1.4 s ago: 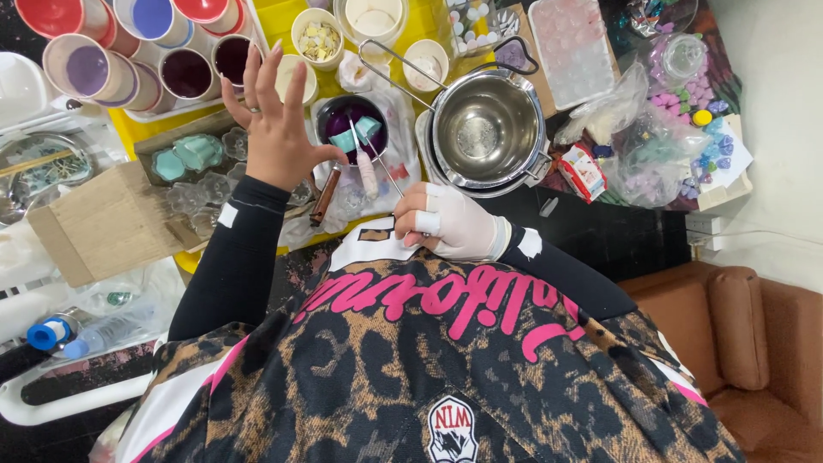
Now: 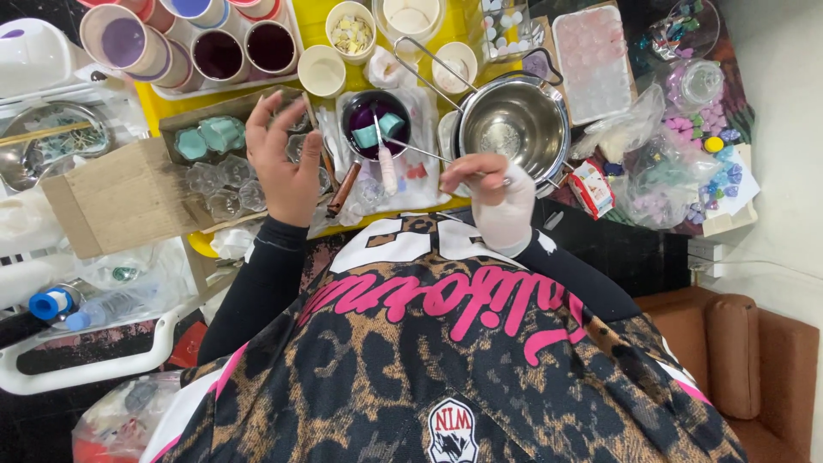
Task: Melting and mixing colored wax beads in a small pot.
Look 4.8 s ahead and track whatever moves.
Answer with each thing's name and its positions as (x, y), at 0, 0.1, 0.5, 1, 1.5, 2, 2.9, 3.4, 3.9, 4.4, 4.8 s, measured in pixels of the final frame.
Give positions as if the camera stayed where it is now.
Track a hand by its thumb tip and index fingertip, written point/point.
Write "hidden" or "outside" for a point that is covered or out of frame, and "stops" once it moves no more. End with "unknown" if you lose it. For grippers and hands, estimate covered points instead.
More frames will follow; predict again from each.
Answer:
thin metal stirring rod: (428, 153) (428, 148) (441, 161) (446, 151) (450, 151) (440, 153) (443, 165) (507, 159) (570, 8) (466, 15) outside
left hand: (320, 135)/(296, 104) (331, 137)/(319, 118) (400, 153)/(402, 144) (375, 140)/(371, 134) (296, 98)/(366, 116) (329, 132)/(342, 119) (349, 122)/(295, 82) (332, 120)/(286, 81) (330, 155)/(293, 131) (330, 175)/(300, 157) (328, 178)/(300, 161)
right hand: (485, 185)/(461, 176) (516, 176)/(483, 164) (497, 191)/(468, 176) (532, 187)/(501, 173) (546, 181)/(512, 169) (518, 194)/(484, 186) (517, 202)/(485, 197) (606, 203)/(556, 193) outside outside outside

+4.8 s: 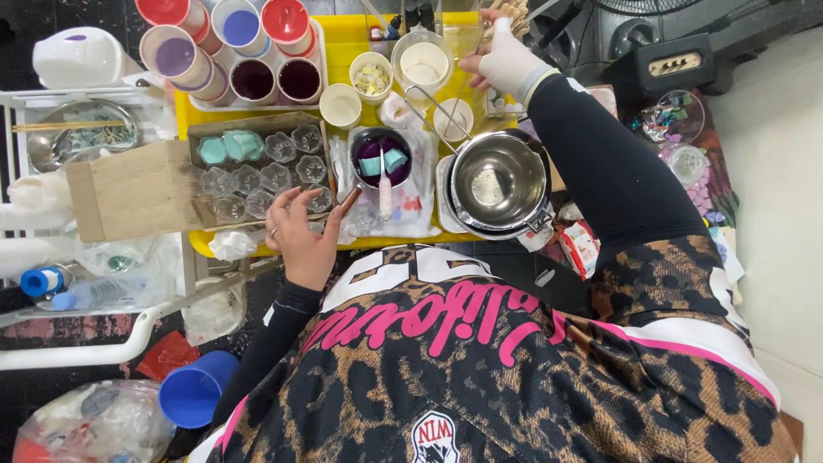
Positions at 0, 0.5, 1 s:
thin metal stirring rod: (465, 80) (463, 76) (452, 90)
right hand: (464, 64)/(483, 10) (469, 62)/(484, 5) (477, 83)/(481, 43)

